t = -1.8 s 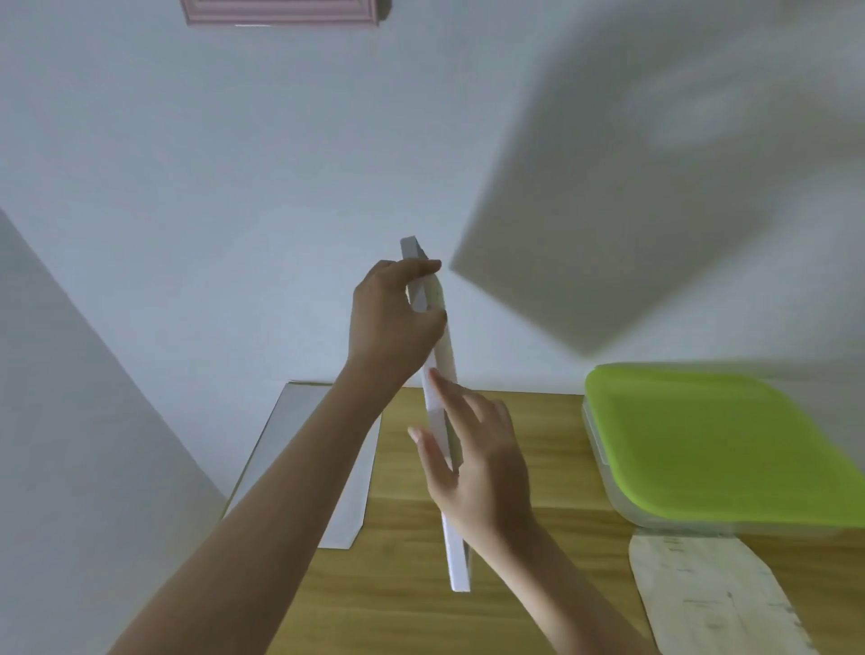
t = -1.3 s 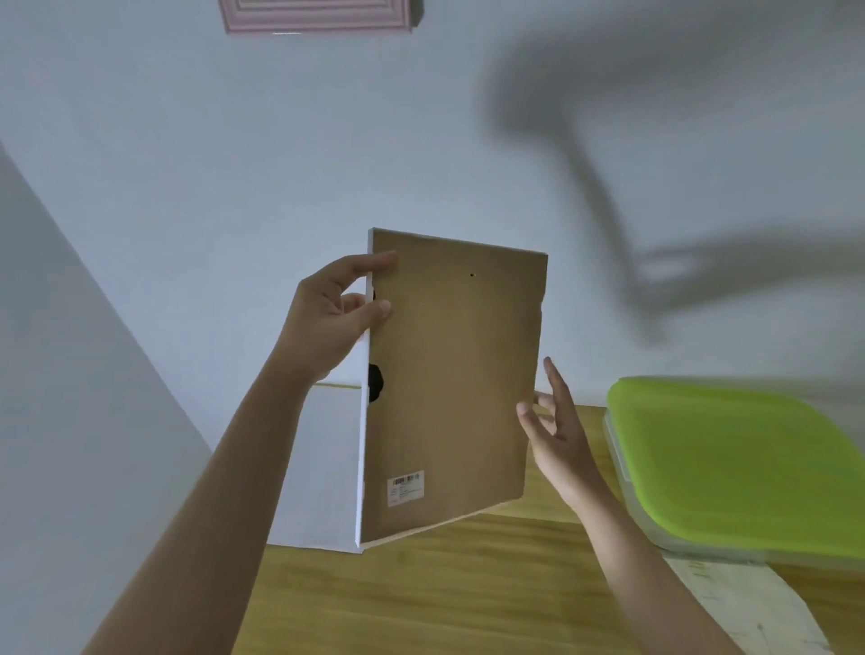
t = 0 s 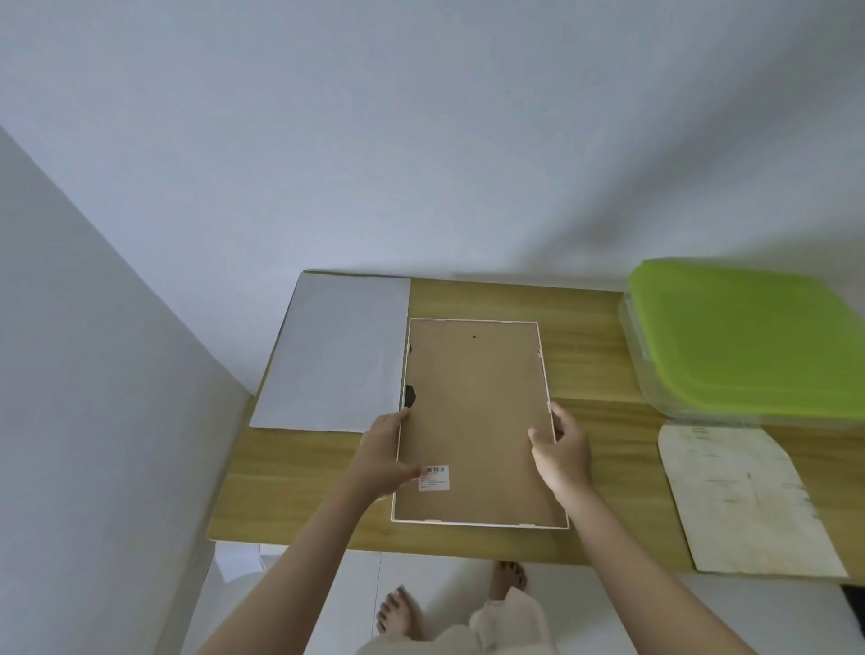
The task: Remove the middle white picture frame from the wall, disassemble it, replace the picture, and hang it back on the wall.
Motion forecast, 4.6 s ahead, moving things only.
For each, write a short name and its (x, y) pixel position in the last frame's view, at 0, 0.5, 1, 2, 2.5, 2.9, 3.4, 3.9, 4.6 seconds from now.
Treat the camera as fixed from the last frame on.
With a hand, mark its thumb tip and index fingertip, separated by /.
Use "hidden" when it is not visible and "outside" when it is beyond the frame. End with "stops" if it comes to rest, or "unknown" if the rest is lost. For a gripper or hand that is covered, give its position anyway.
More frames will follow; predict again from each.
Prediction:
white A4 picture frame: (477, 416) (476, 419) (462, 409) (451, 401) (452, 401) (454, 396) (445, 377) stops
brown backing board: (477, 416) (477, 418) (463, 409) (453, 400) (454, 397) (456, 388) (448, 363) (469, 343) (574, 377)
left hand: (426, 473)/(406, 410) (424, 468)/(407, 410) (416, 430)/(396, 389) (377, 417)/(385, 390) (378, 417)/(389, 388) (380, 408)/(390, 380) (376, 386)/(387, 357) (401, 362)/(405, 334) (522, 391)/(519, 363)
right hand: (528, 433)/(541, 404) (525, 476)/(544, 430) (509, 523)/(540, 443) (497, 509)/(528, 429) (492, 507)/(526, 422) (493, 497)/(528, 416) (485, 465)/(520, 390) (514, 435)/(550, 373) (642, 453)/(662, 414)

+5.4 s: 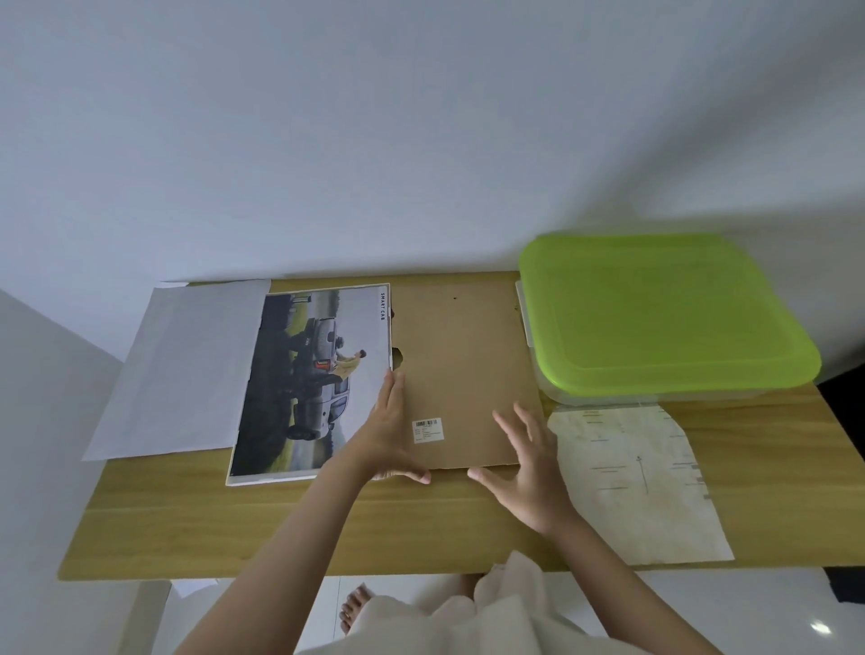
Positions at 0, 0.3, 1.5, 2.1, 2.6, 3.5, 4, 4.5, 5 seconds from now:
car picture print: (318, 378) (318, 378) (318, 378) (365, 396) (362, 390) (387, 296) (565, 314) (642, 432) (617, 489)
left hand: (436, 478)/(396, 365) (433, 473)/(395, 368) (281, 441)/(255, 383) (270, 459)/(254, 386) (269, 459)/(253, 384) (282, 420)/(259, 371) (524, 476)/(496, 415) (562, 524)/(553, 459) (547, 533)/(545, 488)
right hand: (469, 470)/(493, 412) (478, 458)/(493, 419) (362, 335)/(382, 301) (354, 325)/(383, 292) (349, 309)/(360, 271) (402, 246)/(420, 211) (705, 319)/(745, 282) outside (798, 604)/(827, 564)

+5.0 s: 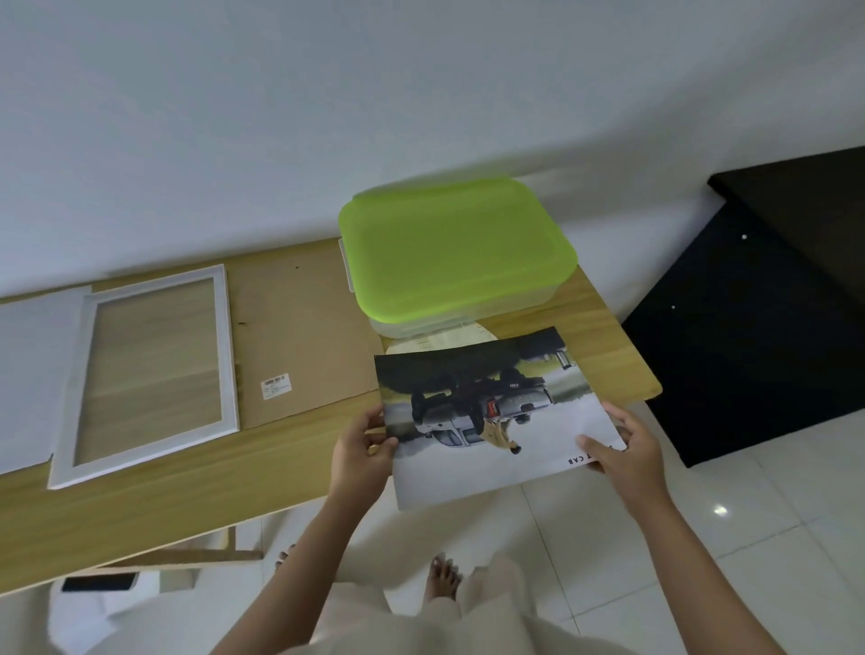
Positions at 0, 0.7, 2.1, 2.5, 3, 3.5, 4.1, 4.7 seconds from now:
car picture print: (489, 413) (494, 385) (511, 380) (559, 362) stops
white "Document Frame A4" sheet: (30, 381) (30, 381) (30, 381) (30, 381) (30, 381) (30, 381) (14, 383) outside
left hand: (390, 443)/(386, 407) (418, 420)/(403, 380) (423, 405)/(404, 373) (260, 392)/(249, 365) outside outside outside outside
right hand: (580, 441)/(598, 406) (578, 395)/(596, 367) (566, 384)/(585, 359) (390, 356)/(401, 337) (91, 347)/(102, 327) (56, 302)/(83, 287) (70, 307)/(67, 292) outside/(7, 237)

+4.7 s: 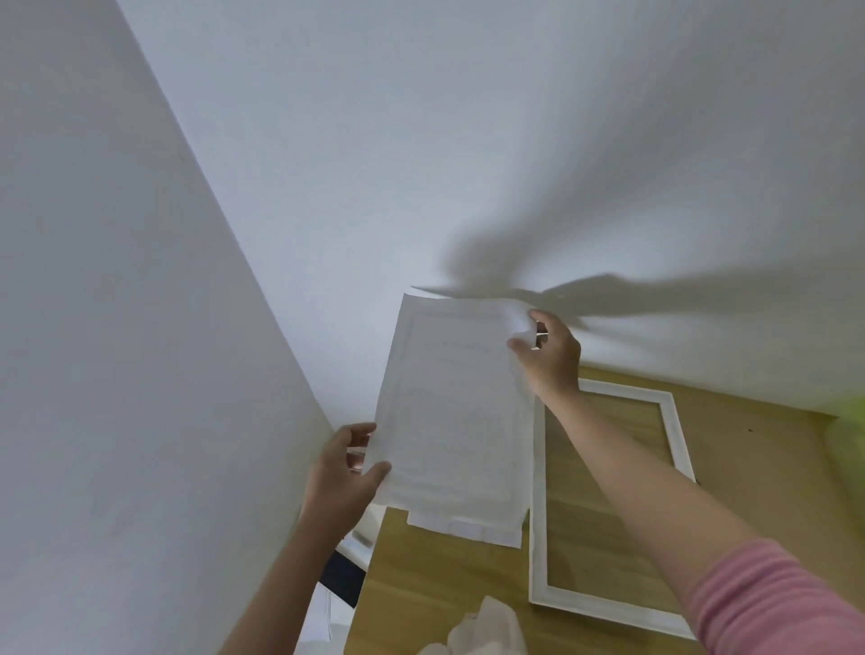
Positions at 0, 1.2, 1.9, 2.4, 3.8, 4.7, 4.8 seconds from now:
brown backing board: (777, 500) (777, 500) (777, 500) (777, 500) (777, 500) (772, 524) (764, 516)
white "Document Frame A4" sheet: (457, 408) (575, 493) (566, 490) (557, 480) (489, 453) stops
left hand: (389, 463)/(378, 427) (555, 565)/(530, 515) (544, 560)/(537, 518) (533, 540)/(527, 502) outside/(725, 633) (722, 635)/(705, 609) (705, 628)/(688, 601)
right hand: (515, 341)/(527, 316) (671, 439)/(671, 418) (660, 424)/(665, 406) (665, 422)/(667, 401) (862, 644)/outside (850, 651)/outside (842, 650)/outside

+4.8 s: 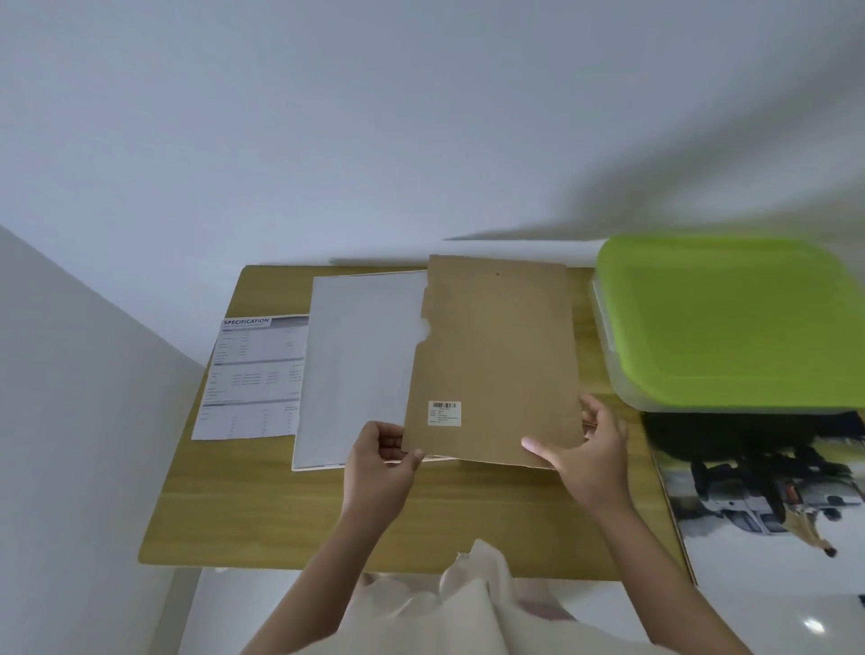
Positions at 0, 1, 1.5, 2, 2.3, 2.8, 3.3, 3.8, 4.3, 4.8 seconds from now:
brown backing board: (496, 358) (379, 364) (375, 366) (375, 365) (375, 366) (380, 366) (386, 362) (381, 360) (373, 360) (373, 360)
left hand: (421, 452)/(404, 435) (319, 455)/(300, 443) (310, 462)/(301, 452) (322, 457)/(298, 427) (318, 459)/(299, 429) (316, 465)/(299, 419) stops
right hand: (524, 442)/(578, 393) (416, 425)/(457, 372) (419, 432)/(452, 383) (420, 439)/(453, 384) (420, 434)/(453, 386) (411, 322)/(436, 298) (400, 334)/(438, 285) (399, 332)/(429, 300) (366, 418)/(368, 377) (427, 457)/(432, 416)

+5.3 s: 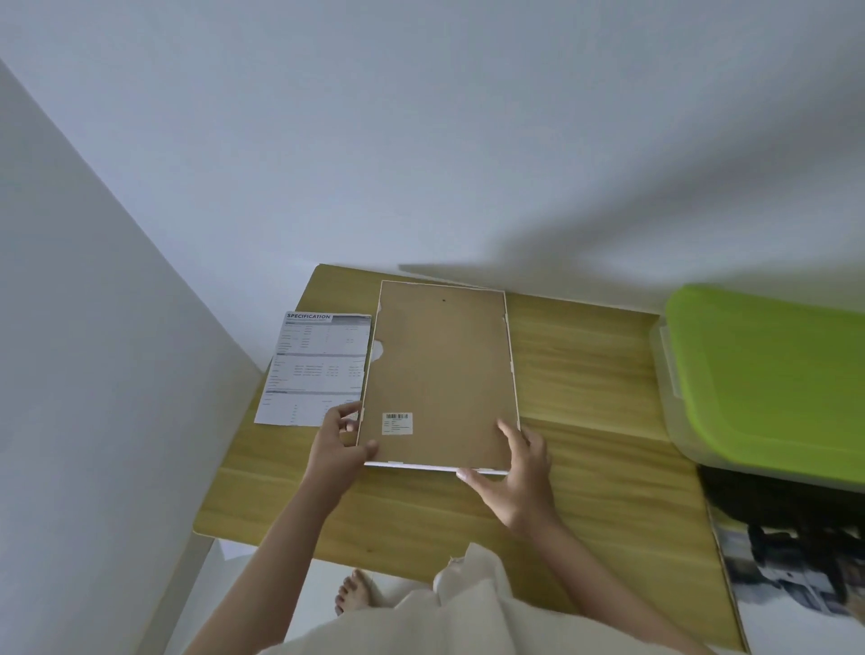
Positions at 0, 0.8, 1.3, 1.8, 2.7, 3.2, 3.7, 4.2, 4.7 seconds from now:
white A4 picture frame: (441, 373) (497, 322) (480, 338) (524, 306) outside outside outside outside outside
brown backing board: (441, 373) (517, 323) hidden hidden hidden hidden hidden hidden hidden
white "Document Frame A4" sheet: hidden hidden (484, 338) (533, 310) outside outside outside outside outside
left hand: (376, 443)/(363, 404) (455, 452)/(485, 389) (478, 406)/(434, 341) (415, 346)/(425, 310) outside outside outside outside outside
right hand: (458, 470)/(495, 422) (473, 326)/(524, 252) (564, 338)/(583, 286) (641, 326)/(671, 275) outside outside outside outside outside

